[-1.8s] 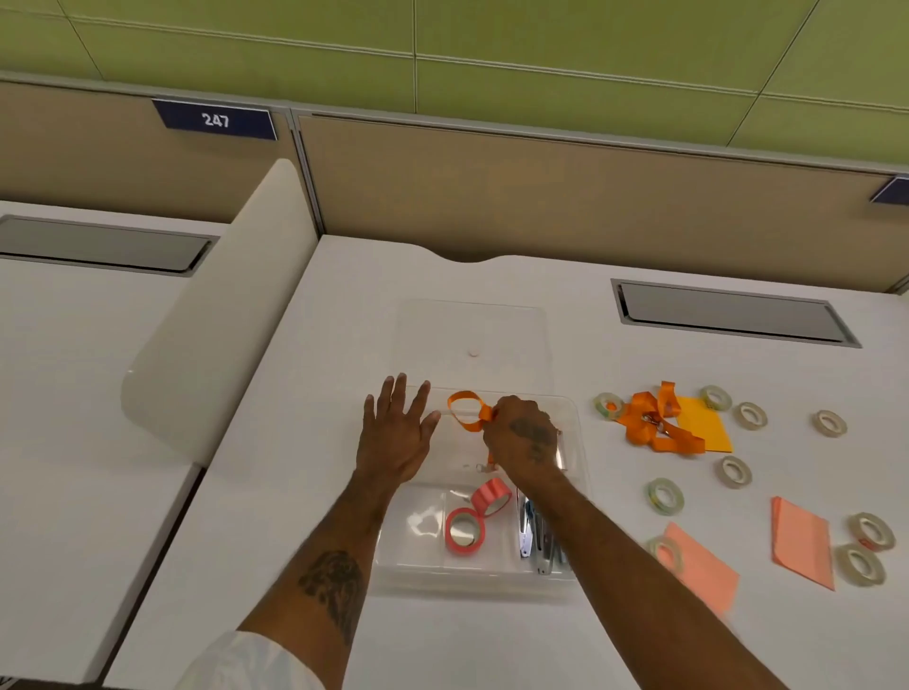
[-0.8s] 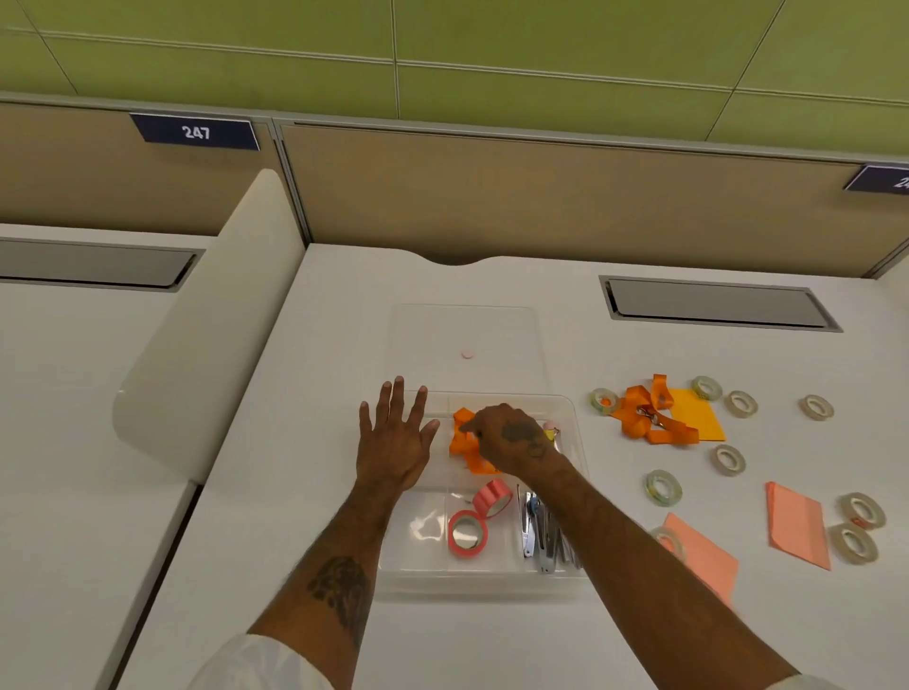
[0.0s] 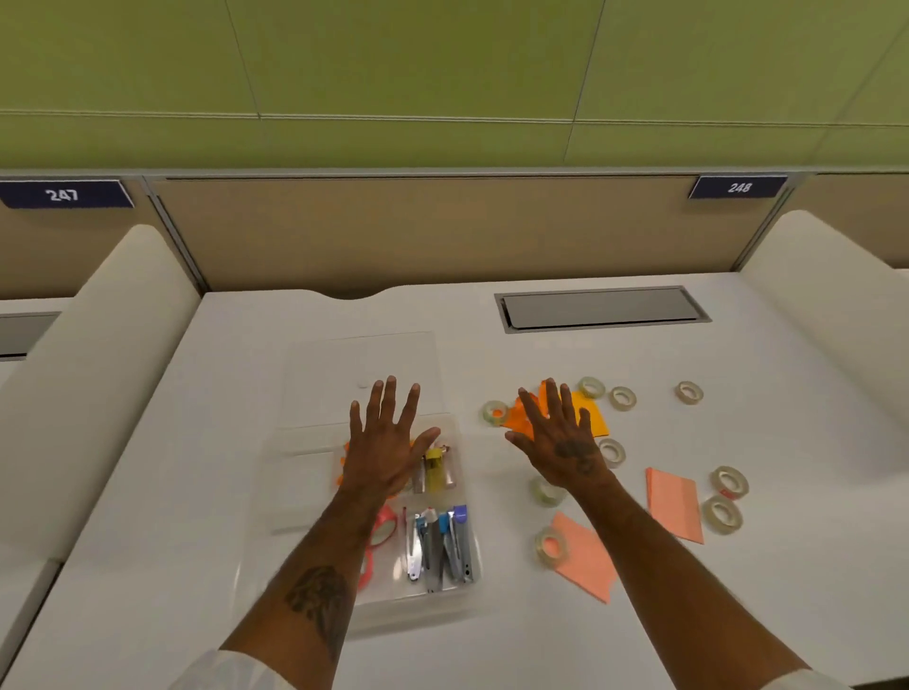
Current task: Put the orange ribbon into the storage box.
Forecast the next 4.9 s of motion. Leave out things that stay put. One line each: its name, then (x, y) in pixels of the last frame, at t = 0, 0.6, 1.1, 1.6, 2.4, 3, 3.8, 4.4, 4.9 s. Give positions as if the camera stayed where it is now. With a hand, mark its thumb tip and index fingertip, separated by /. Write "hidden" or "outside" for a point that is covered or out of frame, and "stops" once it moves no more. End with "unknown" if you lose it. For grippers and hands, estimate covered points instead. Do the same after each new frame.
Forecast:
orange ribbon: (524, 413) (524, 413) (543, 406) (543, 400) (532, 359) (403, 399) (356, 461) (345, 470) (355, 469)
left hand: (433, 429)/(412, 383) (537, 446)/(526, 399) (526, 428)/(528, 404) (532, 407)/(528, 382) (520, 334)/(516, 325) (396, 375)/(385, 365) (325, 464)/(312, 428) (326, 467)/(313, 426) (318, 464)/(311, 422)
right hand: (512, 431)/(526, 390) (570, 439)/(556, 401) (557, 418)/(539, 395) (565, 391)/(553, 373) (537, 344)/(526, 324) (397, 382)/(400, 377) (361, 442)/(366, 434) (356, 465)/(365, 444) (360, 450)/(364, 423)

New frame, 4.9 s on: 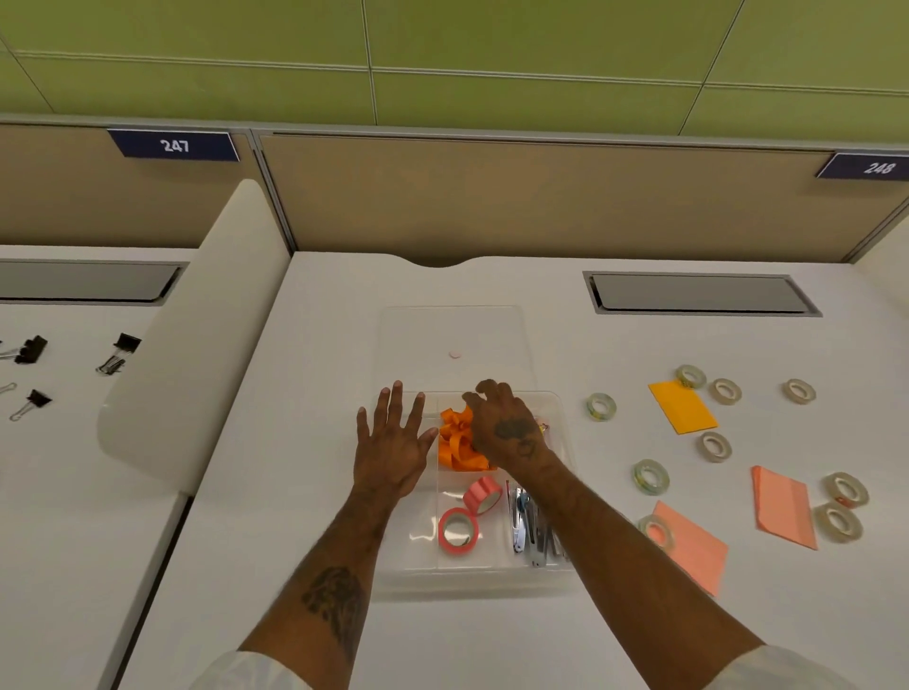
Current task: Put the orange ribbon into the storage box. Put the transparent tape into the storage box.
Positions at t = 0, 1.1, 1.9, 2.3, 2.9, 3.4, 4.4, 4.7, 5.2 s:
transparent tape roll: (655, 534) (655, 534) (655, 534) (656, 533) (654, 530) (614, 475) (398, 521) (395, 542) (395, 542)
transparent tape roll: (838, 522) (838, 522) (830, 518) (826, 516) (831, 518) (704, 457) (464, 484) (443, 488) (397, 503)
left hand: (437, 431)/(418, 389) (634, 469)/(603, 409) (704, 520)/(670, 457) (682, 558)/(659, 495) (676, 556)/(666, 510) (646, 495)/(630, 455) (410, 551)/(401, 498) (397, 532)/(382, 473) (378, 516)/(352, 451)
right hand: (468, 421)/(469, 394) (688, 472)/(708, 425) (816, 520)/(830, 490) (851, 543)/(841, 515) (838, 536)/(863, 512) (714, 475)/(724, 444) (448, 519)/(457, 470) (427, 521)/(432, 466) (414, 492)/(428, 436)

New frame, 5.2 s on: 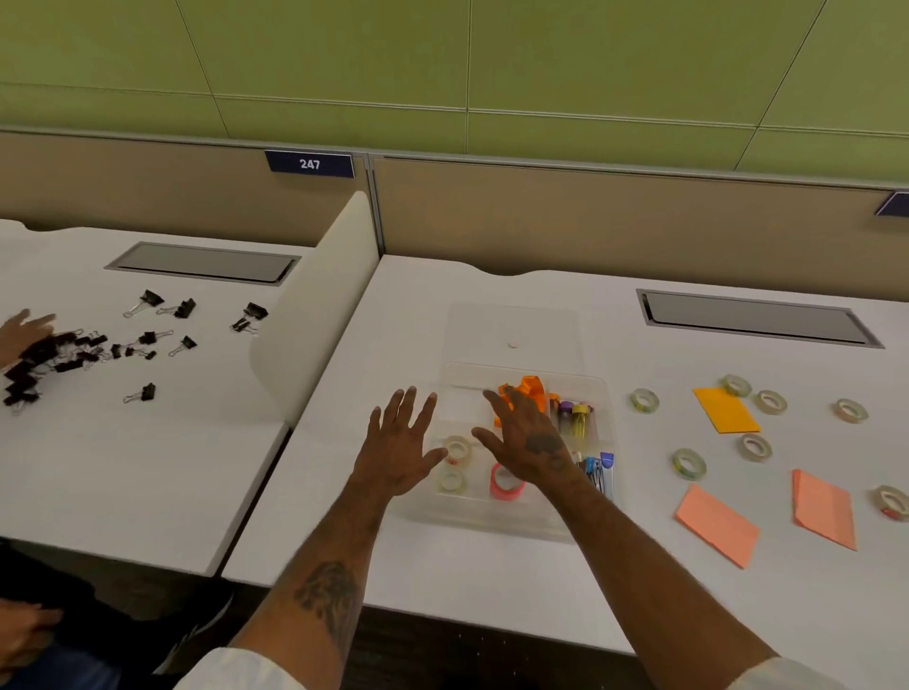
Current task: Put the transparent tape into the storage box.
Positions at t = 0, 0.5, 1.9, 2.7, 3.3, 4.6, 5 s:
transparent tape roll: (645, 401) (645, 401) (645, 401) (602, 398) (562, 395) (452, 451) hidden
transparent tape roll: (689, 464) (689, 464) (697, 440) (727, 424) (610, 394) (478, 432) (469, 455)
left hand: (445, 445)/(429, 393) (475, 437)/(462, 383) (663, 413)/(658, 368) (664, 413)/(668, 395) (568, 404)/(559, 375) (447, 442)/(435, 396) (447, 439)/(432, 389)
right hand: (477, 428)/(491, 389) (524, 431)/(546, 387) (692, 445)/(697, 429) (723, 429)/(727, 410) (601, 403)/(611, 375) (470, 447)/(477, 407) (479, 434)/(494, 395)

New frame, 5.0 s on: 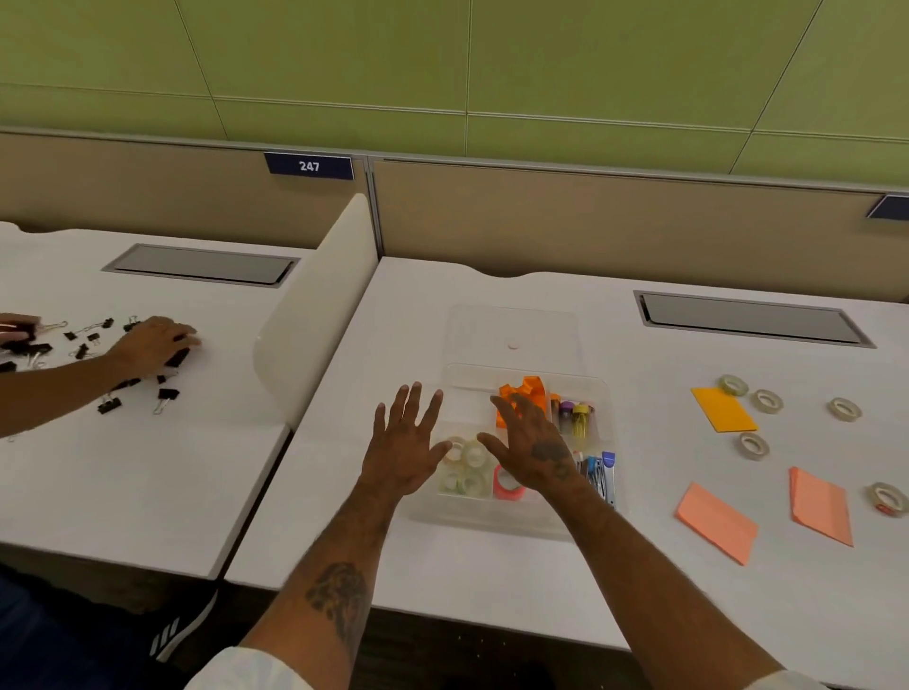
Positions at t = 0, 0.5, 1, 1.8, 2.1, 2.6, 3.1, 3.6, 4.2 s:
transparent tape roll: (751, 445) (751, 445) (751, 445) (751, 445) (751, 445) (756, 442) (736, 436) (619, 411) (466, 437)
transparent tape roll: (888, 499) (888, 499) (888, 499) (888, 499) (888, 499) (895, 477) (831, 447) (683, 409) (522, 415)
left hand: (451, 439)/(435, 390) (483, 433)/(469, 382) (594, 436)/(588, 384) (785, 456)/(779, 408) (774, 455)/(781, 410) (746, 455)/(785, 439) (749, 444)/(745, 422) (631, 417)/(626, 394) (477, 443)/(473, 414)
right hand: (482, 434)/(497, 395) (531, 435)/(554, 393) (647, 447)/(669, 415) (871, 483)/(884, 462) (872, 492)/(878, 461) (880, 484)/(881, 467) (829, 450)/(839, 435) (681, 419)/(687, 397) (523, 427)/(526, 397)

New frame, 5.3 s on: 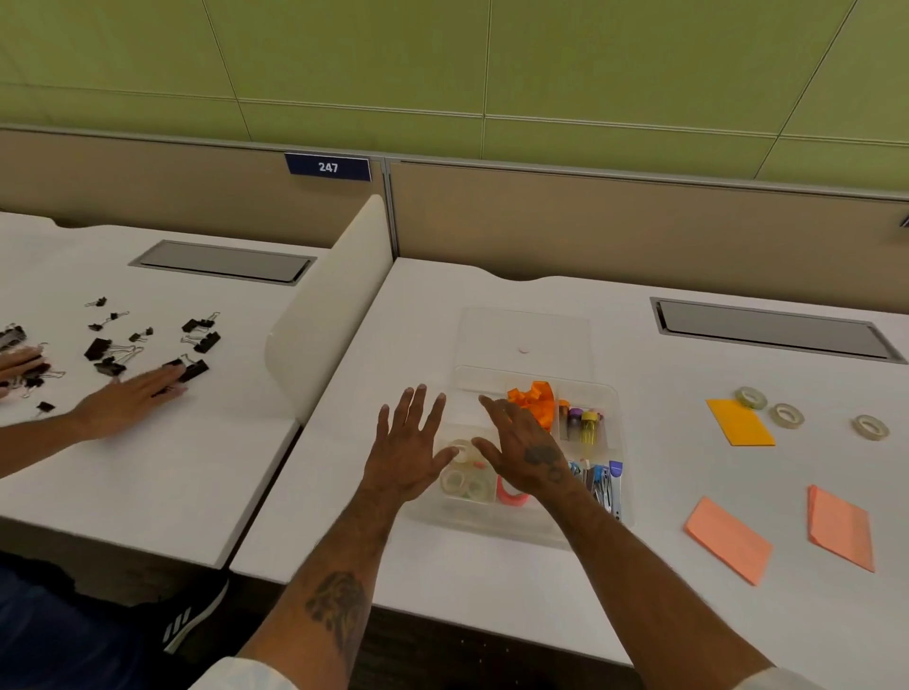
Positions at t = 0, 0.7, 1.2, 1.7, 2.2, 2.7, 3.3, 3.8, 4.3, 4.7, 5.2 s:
transparent tape roll: (785, 415) (785, 415) (785, 415) (785, 415) (785, 415) (785, 415) (808, 413) (779, 411) (642, 411) (522, 427) (467, 456)
transparent tape roll: (869, 427) (869, 427) (869, 427) (869, 427) (869, 427) (871, 425) (892, 435) (839, 427) (699, 421) (589, 431) (527, 421)
left hand: (457, 445)/(438, 393) (538, 440)/(525, 384) (691, 449)/(686, 395) (825, 463)/(812, 411) (830, 439)/(817, 397) (801, 429)/(814, 394) (809, 423)/(821, 407) (796, 417)/(783, 392) (651, 424)/(645, 396) (529, 440)/(529, 408) (477, 469)/(474, 437)
right hand: (475, 439)/(485, 396) (581, 443)/(604, 401) (741, 462)/(761, 430) (890, 484)/(903, 453) (883, 458)/(904, 430) (863, 437)/(870, 415) (888, 444)/(903, 428) (842, 437)/(851, 417) (697, 437)/(707, 412) (587, 440)/(590, 411) (525, 431)/(528, 401)

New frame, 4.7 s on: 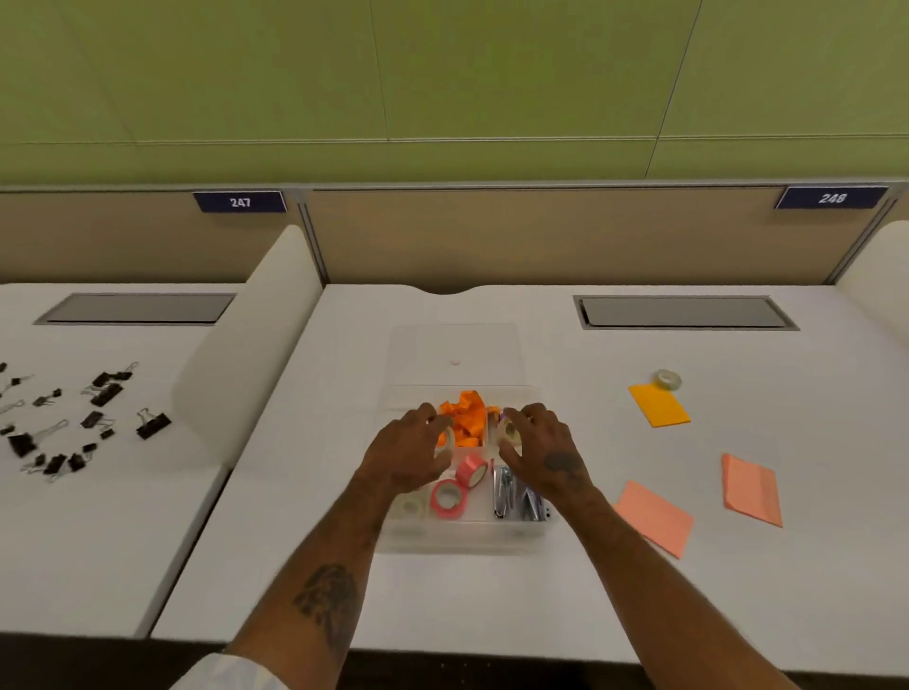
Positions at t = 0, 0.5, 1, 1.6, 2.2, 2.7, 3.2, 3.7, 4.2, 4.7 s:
transparent tape roll: (443, 440) (394, 477) hidden hidden hidden hidden hidden hidden hidden hidden
transparent tape roll: (508, 434) (449, 433) (409, 447) hidden hidden hidden hidden hidden hidden hidden
transparent tape roll: (666, 380) (666, 380) (666, 380) (666, 380) (666, 380) (666, 380) (670, 375) (658, 375) (626, 377) (510, 401)
left hand: (450, 452)/(449, 420) (403, 489)/(400, 456) (378, 461)/(357, 415) (413, 443)/(397, 395) (534, 414)/(519, 373) (563, 405)/(535, 379) (559, 406)/(537, 383) (559, 404)/(538, 379) (540, 412)/(517, 379) (420, 484)/(399, 429)
right hand: (505, 444)/(507, 415) (445, 444)/(448, 413) (404, 458)/(403, 420) (453, 440)/(465, 393) (595, 417)/(610, 384) (647, 397)/(659, 375) (663, 384)/(662, 365) (657, 383)/(664, 364) (623, 385)/(636, 361) (503, 410)/(515, 377)

